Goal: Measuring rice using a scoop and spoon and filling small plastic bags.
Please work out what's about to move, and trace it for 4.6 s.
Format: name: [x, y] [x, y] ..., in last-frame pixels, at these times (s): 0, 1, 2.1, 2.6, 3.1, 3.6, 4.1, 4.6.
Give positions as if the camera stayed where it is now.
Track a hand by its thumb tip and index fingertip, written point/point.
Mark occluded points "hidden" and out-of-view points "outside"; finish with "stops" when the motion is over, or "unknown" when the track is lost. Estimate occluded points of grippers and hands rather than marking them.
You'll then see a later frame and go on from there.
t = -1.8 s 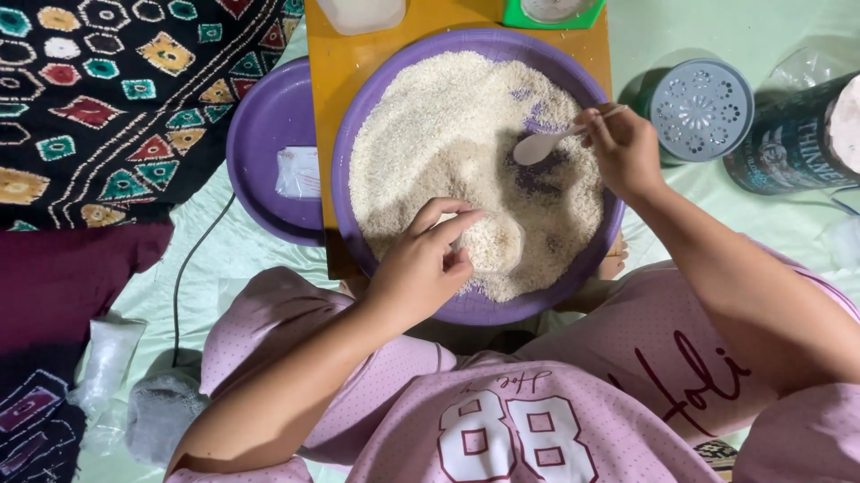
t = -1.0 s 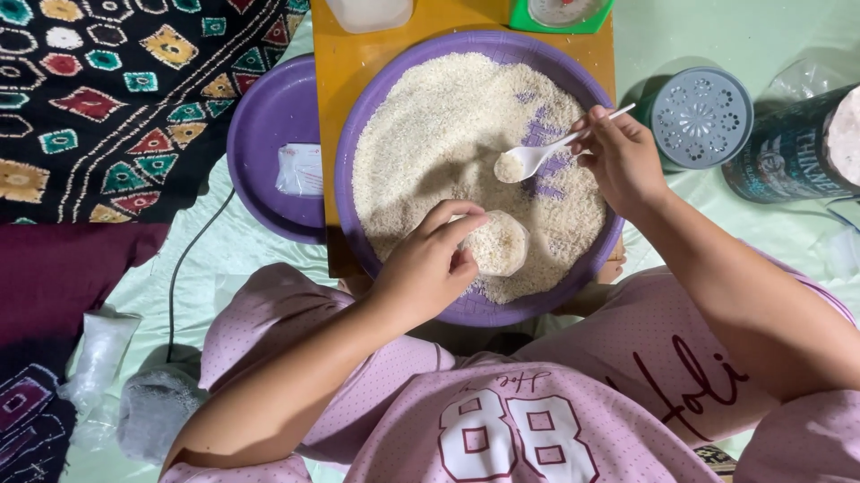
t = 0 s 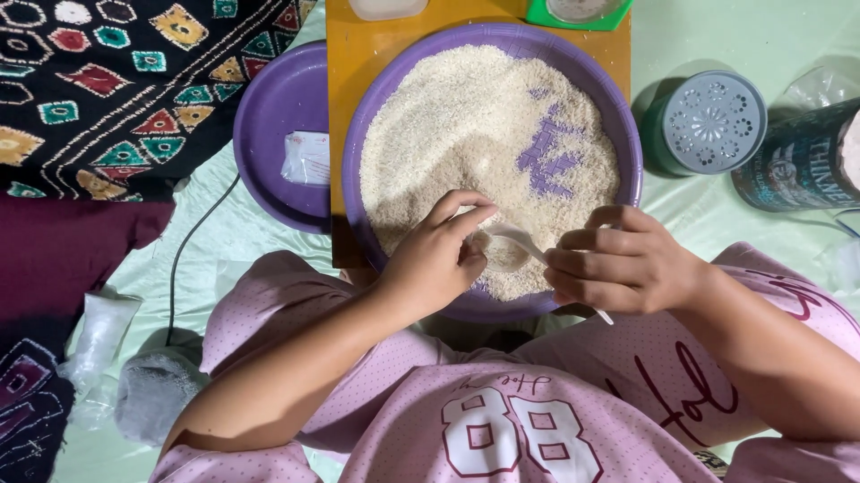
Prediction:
white plastic spoon: [540, 256] [576, 197] [568, 184] stops
small plastic bag of rice: [501, 248] [501, 239] [503, 227] [499, 216] [499, 203] [537, 210] [540, 201] [556, 203]
left hand: [471, 251]/[492, 210] [467, 248]/[491, 214] [476, 227]/[456, 255] [483, 226]/[463, 195] [519, 235]/[489, 175] [570, 260]/[544, 163] [563, 287]/[521, 152] [563, 290]/[552, 175]
right hand: [545, 282]/[552, 277] [587, 147]/[589, 164] [541, 208]/[554, 235] [537, 203]/[540, 222] [555, 171]/[545, 163] [515, 271]/[502, 233] [521, 254]/[508, 208] [547, 269]/[541, 226]

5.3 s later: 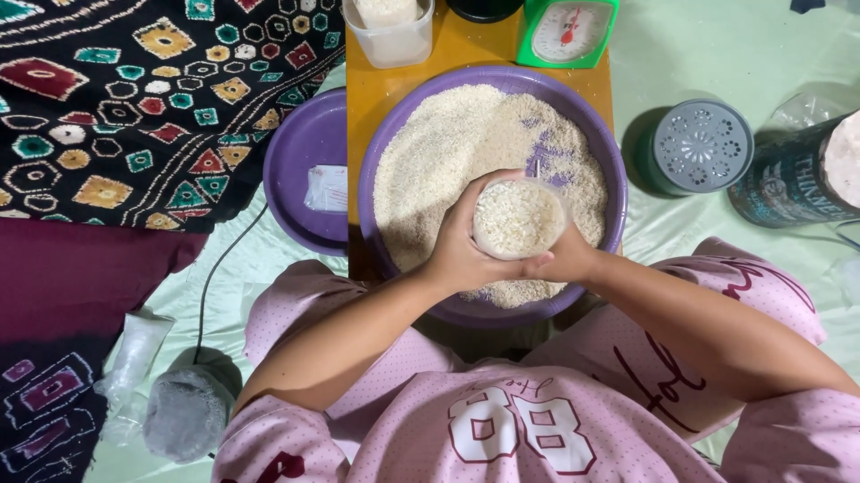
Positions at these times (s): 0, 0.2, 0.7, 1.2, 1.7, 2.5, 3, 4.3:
small plastic bag of rice: [517, 219] [503, 219] [504, 226] [507, 234] [509, 240] [514, 243] [508, 240] [533, 167]
left hand: [550, 259]/[517, 171] [525, 251]/[500, 182] [527, 271]/[501, 187] [534, 260]/[516, 200] [527, 269]/[505, 203] [527, 272]/[508, 201] [530, 275]/[506, 198] [540, 223]/[510, 129]
right hand: [495, 267]/[489, 211] [488, 267]/[486, 208] [488, 264]/[491, 202] [490, 265]/[493, 211] [490, 274]/[490, 213] [495, 278]/[494, 213] [494, 275]/[491, 212] [501, 221]/[519, 133]

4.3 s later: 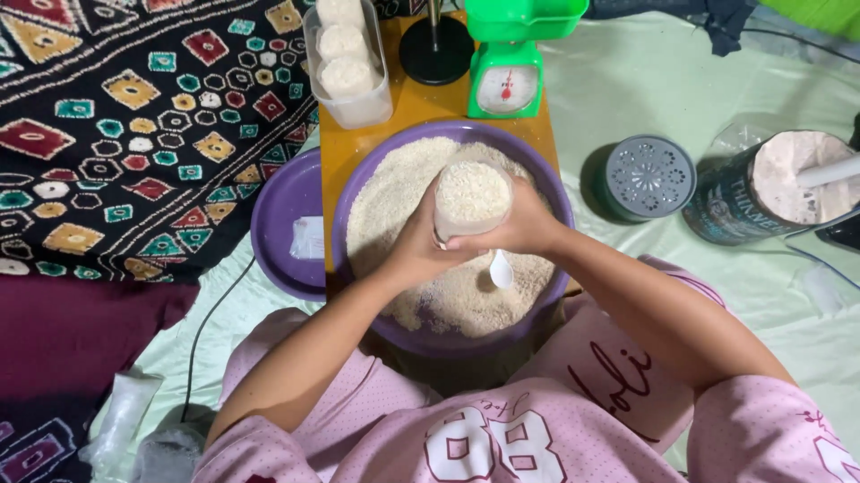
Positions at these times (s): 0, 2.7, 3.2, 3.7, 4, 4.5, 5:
small plastic bag of rice: [473, 201] hidden hidden hidden [459, 4] [454, 24] [449, 28]
small plastic bag of rice: [348, 79] [348, 79] [348, 79] [348, 79] [348, 79] [393, 90] [388, 92]

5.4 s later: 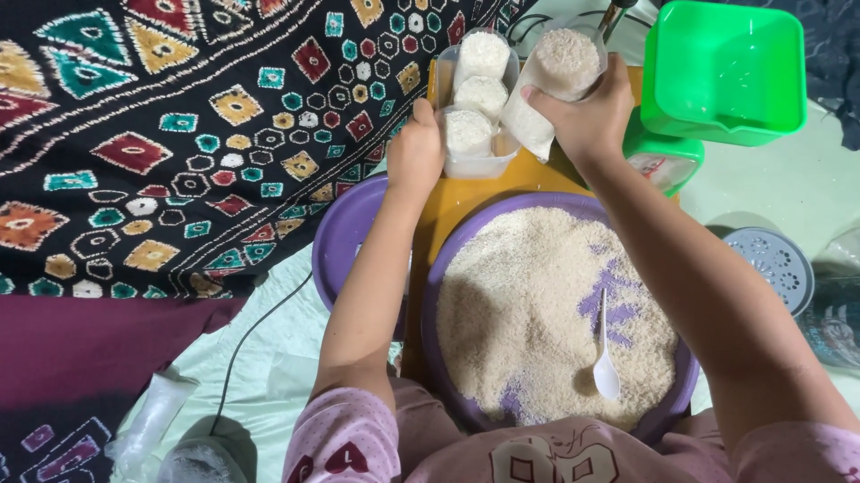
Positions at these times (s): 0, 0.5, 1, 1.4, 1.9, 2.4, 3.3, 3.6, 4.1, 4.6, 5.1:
small plastic bag of rice: [555, 83] [559, 70] [552, 57] [552, 53] [546, 47] [542, 48] [525, 54] [522, 67] [518, 64] stops
small plastic bag of rice: [480, 95] [480, 95] [488, 102] [479, 98] [468, 90] [470, 94] [467, 86] [466, 81] stops
left hand: [438, 117]/[425, 116] [441, 99]/[435, 109] [470, 92]/[455, 112] [450, 93]/[441, 94] [438, 80]/[430, 80] [443, 84]/[439, 89] [442, 79]/[438, 84] [440, 76]/[439, 83] [440, 75]/[439, 78] [435, 68]/[426, 87] [438, 82]/[441, 97]
right hand: [531, 92]/[587, 59] [537, 70]/[596, 51] [529, 57]/[588, 33] [528, 52]/[589, 24] [520, 47]/[583, 24] [511, 47]/[570, 35] [499, 64]/[555, 53] [495, 83]/[554, 54] [497, 104]/[514, 40] [492, 98]/[516, 27] [487, 90]/[511, 31]

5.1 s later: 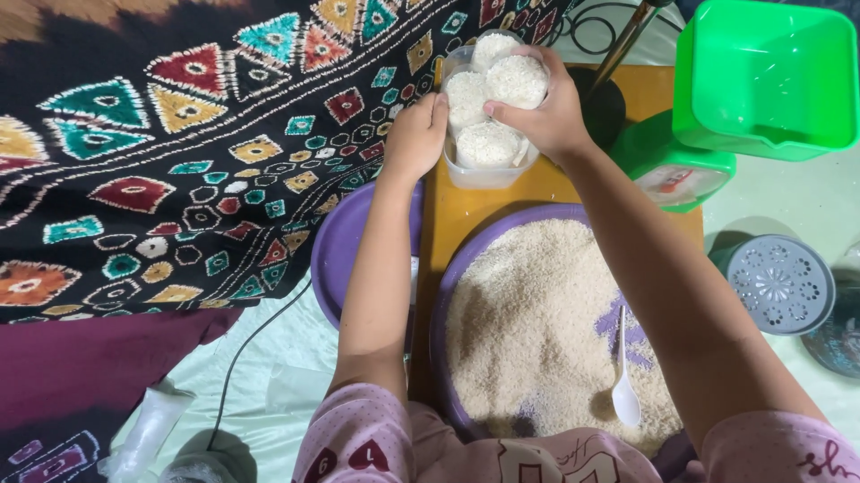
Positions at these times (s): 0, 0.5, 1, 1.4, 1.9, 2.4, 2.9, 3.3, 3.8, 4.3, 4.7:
small plastic bag of rice: [516, 86] [521, 91] [522, 90] [507, 102] [507, 102] [507, 102] [498, 104] [492, 103] [504, 110] [498, 113] [494, 110]
small plastic bag of rice: [468, 98] [470, 96] [474, 90] [455, 98] [455, 98] [455, 98] [445, 103] [446, 103] stops
left hand: [441, 101]/[444, 115] [444, 97]/[449, 111] [449, 92]/[452, 108] [427, 86]/[439, 90] [421, 92]/[434, 72] [420, 93]/[435, 72] [412, 91]/[437, 77] [409, 87]/[419, 75] [413, 94]/[435, 78] stops
right hand: [491, 112]/[517, 54] [498, 117]/[531, 59] [501, 111]/[528, 63] [581, 63]/[556, 52] [512, 83]/[507, 58] [499, 91]/[497, 47] [515, 63]/[511, 62] [483, 11]/[482, 62] [478, 24]/[481, 50] [464, 31]/[463, 50] [462, 27]/[464, 37]

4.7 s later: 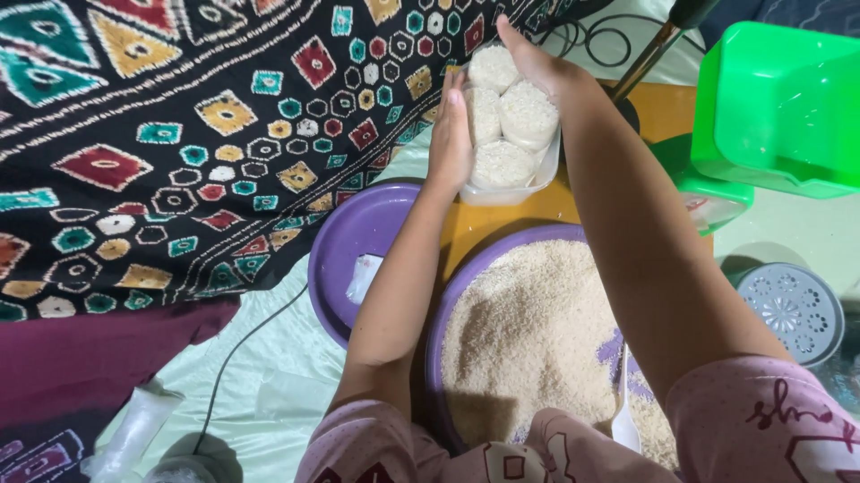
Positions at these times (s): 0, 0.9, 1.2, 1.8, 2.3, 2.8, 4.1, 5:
small plastic bag of rice: [528, 115] [568, 124] [568, 124] [568, 124] [568, 124] [568, 124] [566, 124] [576, 122]
small plastic bag of rice: [503, 165] [527, 178] [522, 168] [534, 177] [534, 171] [532, 163] [534, 171] [534, 171]
small plastic bag of rice: [482, 114] [517, 125] [517, 125] [517, 125] [517, 125] [517, 125] [520, 119] [533, 126]
left hand: [453, 94]/[464, 73] [493, 174]/[481, 149] [499, 176]/[481, 144] [493, 159]/[488, 155] [508, 166]/[497, 169] [503, 150]/[493, 156] [530, 130]/[498, 83] [558, 202]/[523, 106]
right hand: [505, 22]/[501, 30] [565, 223]/[563, 208] [572, 205]/[548, 186] [589, 186]/[571, 184] [574, 162]/[575, 188] [561, 160]/[552, 170] [567, 157]/[576, 85] [605, 192]/[623, 150]

